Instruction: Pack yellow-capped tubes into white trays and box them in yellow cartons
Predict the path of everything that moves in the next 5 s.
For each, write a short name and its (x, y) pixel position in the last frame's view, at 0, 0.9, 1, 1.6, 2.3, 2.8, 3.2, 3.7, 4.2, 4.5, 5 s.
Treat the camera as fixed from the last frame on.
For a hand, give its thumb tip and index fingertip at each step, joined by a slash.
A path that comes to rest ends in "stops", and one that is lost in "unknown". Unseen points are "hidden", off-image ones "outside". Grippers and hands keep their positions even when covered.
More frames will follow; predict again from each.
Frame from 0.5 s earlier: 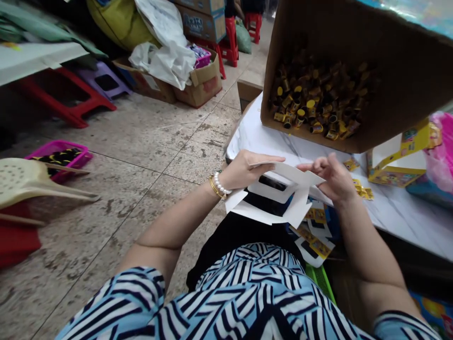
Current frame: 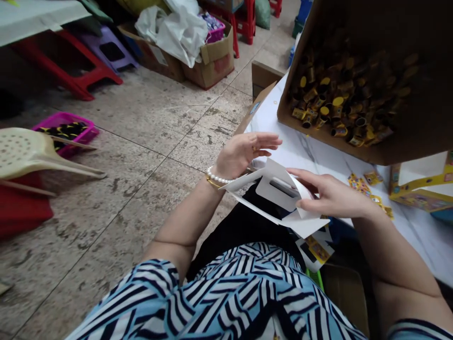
yellow window carton: (275, 195) (270, 246) (267, 242) (265, 242) (265, 245) (261, 245) (253, 239) (255, 246) (253, 235) (256, 234) (257, 231)
left hand: (261, 140)/(279, 138) (257, 238)/(265, 215) (258, 239)/(262, 218) (256, 221)/(258, 215) (261, 219)/(262, 214) (254, 253)/(237, 205) (234, 222)/(223, 201) (231, 233)/(229, 213) (244, 235)/(229, 205) (256, 228)/(265, 210) (258, 226)/(263, 206)
right hand: (301, 202)/(283, 172) (286, 237)/(275, 216) (280, 240)/(274, 219) (298, 242)/(289, 211) (276, 235)/(299, 206) (274, 232)/(292, 204) (265, 237)/(284, 208) (282, 290)/(281, 245) (266, 254)/(264, 237) (267, 253)/(264, 237) (268, 250)/(271, 244)

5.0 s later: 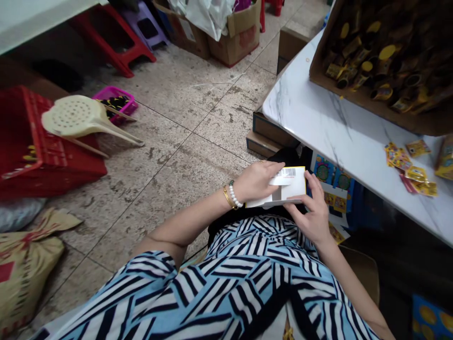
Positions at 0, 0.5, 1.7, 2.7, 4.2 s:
yellow window carton: (277, 186) (276, 185) (271, 185) (270, 185) (292, 189)
left hand: (278, 182)/(285, 163) (278, 186)/(285, 165) (254, 181)/(269, 167) (259, 193)/(265, 180) (269, 220)/(269, 189)
right hand: (287, 203)/(290, 199) (293, 193)/(292, 203) (274, 209)/(275, 189) (279, 208)/(280, 190) (341, 189)/(304, 180)

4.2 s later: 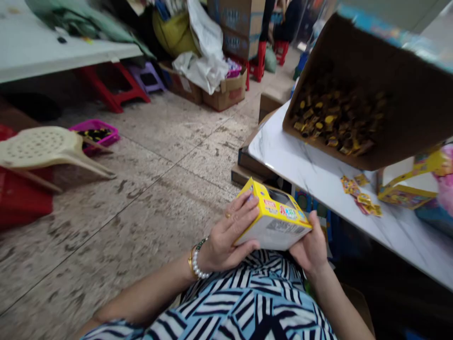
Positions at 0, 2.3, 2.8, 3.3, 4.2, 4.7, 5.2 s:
yellow window carton: (273, 215) (290, 125) stops
yellow window carton: hidden hidden hidden (345, 277) (283, 262) (264, 197) (261, 206)
left hand: (254, 246)/(254, 215) (276, 255)/(280, 247) (265, 249)/(274, 243) (281, 236)/(279, 224) (263, 277)/(267, 208) (258, 191)/(257, 178) (256, 199)/(259, 187)

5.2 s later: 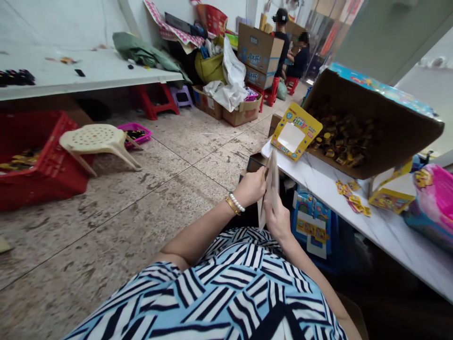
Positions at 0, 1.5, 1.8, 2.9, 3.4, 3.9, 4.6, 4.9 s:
yellow window carton: (270, 187) (248, 173) (271, 190) (269, 198) (265, 199) (265, 195) (265, 198) (264, 202)
left hand: (267, 180)/(269, 173) (213, 158)/(231, 170) (248, 179)/(255, 186) (251, 189)/(259, 190) (252, 186)/(245, 189) (255, 190)/(243, 171) (266, 202)/(261, 184) (261, 204)/(261, 193)
right hand: (264, 203)/(273, 187) (260, 200)/(247, 196) (297, 215)/(318, 185) (284, 204)/(283, 205) (281, 199)/(285, 189) (279, 205)/(304, 197) (267, 203)/(275, 187) (278, 204)/(278, 203)

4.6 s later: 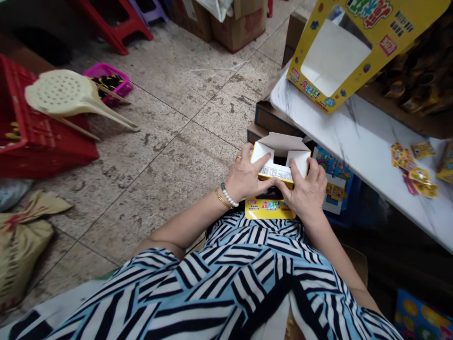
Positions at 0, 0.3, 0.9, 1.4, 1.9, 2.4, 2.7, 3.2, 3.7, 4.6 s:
yellow window carton: (276, 176) (276, 183) (276, 183) (275, 187) (276, 187) (276, 185) (276, 186) (275, 187) (270, 182) outside
left hand: (278, 182)/(270, 155) (271, 187)/(271, 170) (273, 193)/(274, 170) (276, 194)/(277, 168) (276, 192)/(279, 170) (277, 191)/(282, 169) (278, 193)/(280, 159) (272, 194)/(276, 161) (268, 157)/(270, 146) (289, 162)/(287, 163)
right hand: (279, 182)/(292, 160) (295, 186)/(295, 183) (298, 185)/(297, 174) (324, 186)/(319, 179) (293, 170)/(300, 165) (291, 171)/(284, 150) (292, 178)/(284, 157) (288, 175)/(280, 160) (296, 188)/(300, 161) outside

